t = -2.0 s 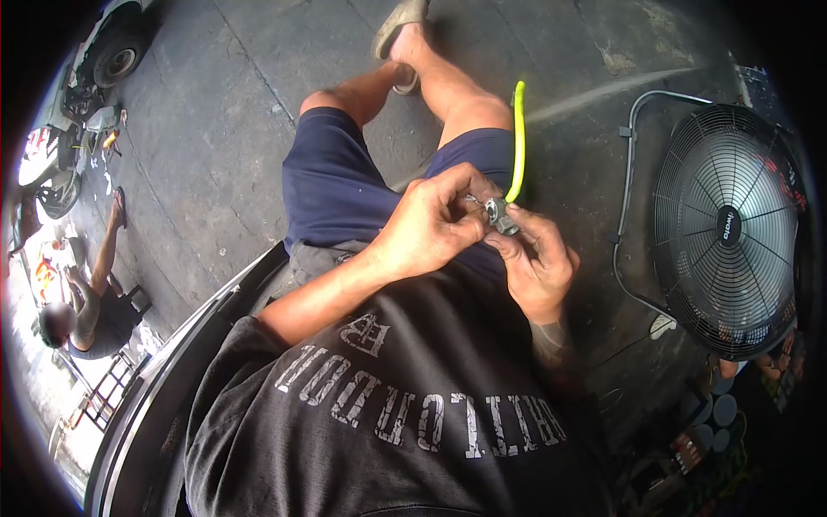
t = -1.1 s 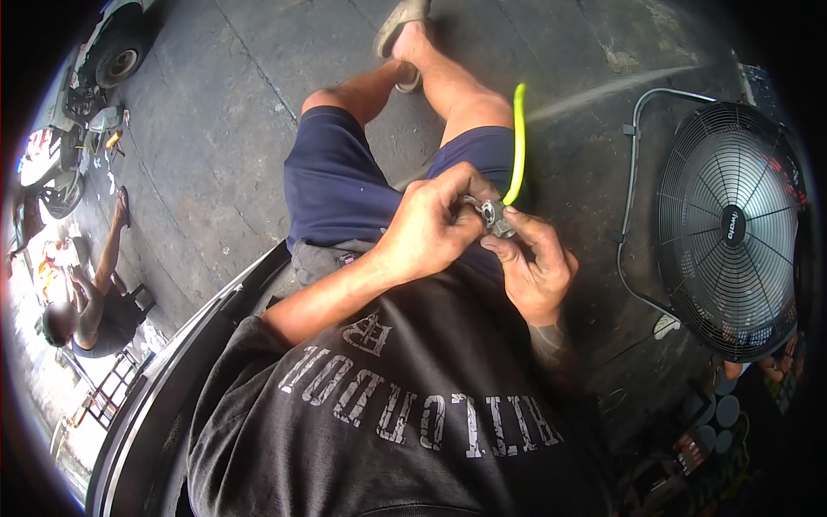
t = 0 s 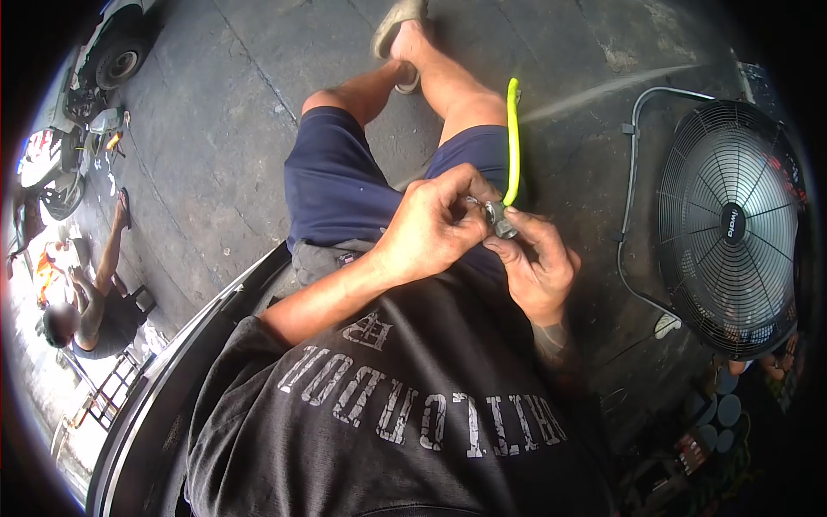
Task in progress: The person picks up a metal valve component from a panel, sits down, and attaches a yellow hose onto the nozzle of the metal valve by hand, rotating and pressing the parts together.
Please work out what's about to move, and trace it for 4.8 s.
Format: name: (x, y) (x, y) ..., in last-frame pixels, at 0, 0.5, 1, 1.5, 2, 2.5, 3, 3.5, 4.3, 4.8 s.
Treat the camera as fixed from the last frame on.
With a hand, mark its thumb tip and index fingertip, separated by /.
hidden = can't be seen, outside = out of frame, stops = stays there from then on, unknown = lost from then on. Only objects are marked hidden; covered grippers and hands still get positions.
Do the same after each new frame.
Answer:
metal valve with yellow hose: (500, 220) (510, 215) (493, 222) (510, 215) (509, 217) (521, 218) (524, 228) (526, 230) (523, 236) (519, 237)
small metal valve cap: hidden hidden hidden hidden hidden (513, 217) (514, 230) (515, 229) (511, 237) (508, 239)
left hand: (473, 217)/(486, 204) (473, 218)/(497, 201) (477, 209)/(490, 200) (476, 216)/(496, 199) (473, 207)/(486, 198) (491, 227)/(510, 198) (504, 249)/(506, 218) (510, 246)/(510, 214) (510, 260)/(509, 220) (505, 259)/(506, 223)
right hand: (490, 238)/(513, 212) (506, 237)/(523, 208) (486, 235)/(508, 209) (504, 236)/(523, 209) (507, 237)/(522, 210) (531, 232)/(532, 204) (522, 246)/(534, 212) (518, 250)/(536, 218) (513, 256)/(533, 223) (522, 250)/(528, 221)

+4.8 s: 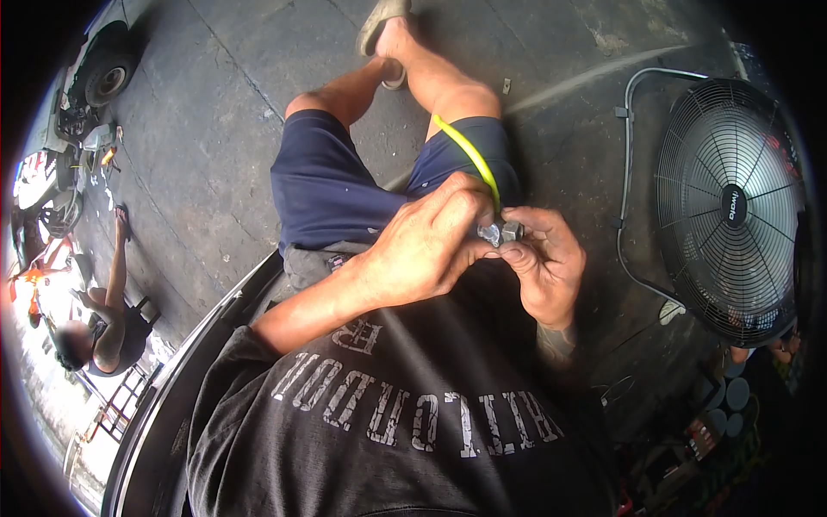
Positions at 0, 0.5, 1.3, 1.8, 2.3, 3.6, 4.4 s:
metal valve with yellow hose: (501, 231) (497, 224) (504, 222) (517, 228) (523, 233) (633, 215) (587, 186)
small metal valve cap: (490, 234) (484, 228) (487, 223) (466, 208) (443, 193) hidden hidden
left hand: (489, 255)/(486, 218) (484, 249)/(480, 215) (483, 230)/(473, 209) (421, 177)/(440, 186) (452, 203)/(462, 191) (545, 217)/(538, 211) (568, 182)/(602, 222)
right hand: (505, 244)/(510, 214) (502, 235)/(503, 208) (523, 227)/(504, 203) (554, 229)/(513, 202) (546, 243)/(532, 205) (657, 223)/(641, 196) (616, 168)/(600, 127)

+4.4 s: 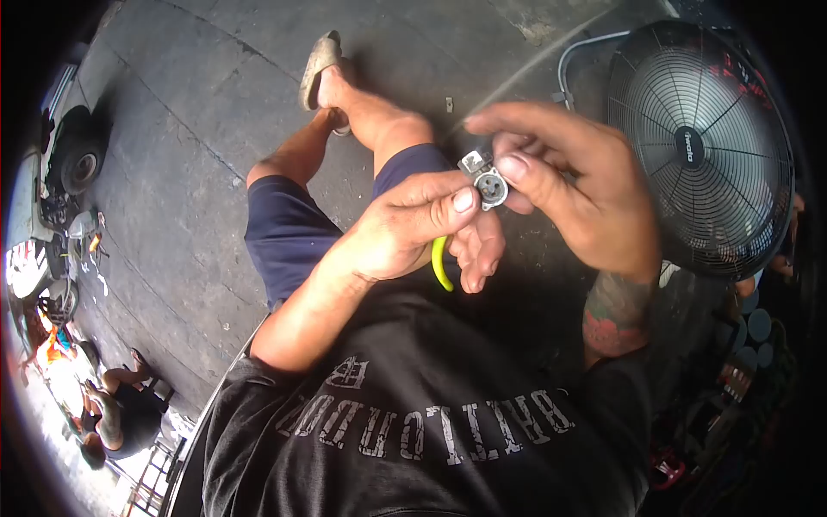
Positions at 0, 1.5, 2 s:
metal valve with yellow hose: (487, 184) (485, 221) (488, 262)
left hand: (465, 186)/(519, 210) (452, 229)/(508, 260) (468, 275)/(511, 290)
right hand: (506, 157)/(483, 126) (509, 235)/(516, 213) (515, 271)/(521, 262)

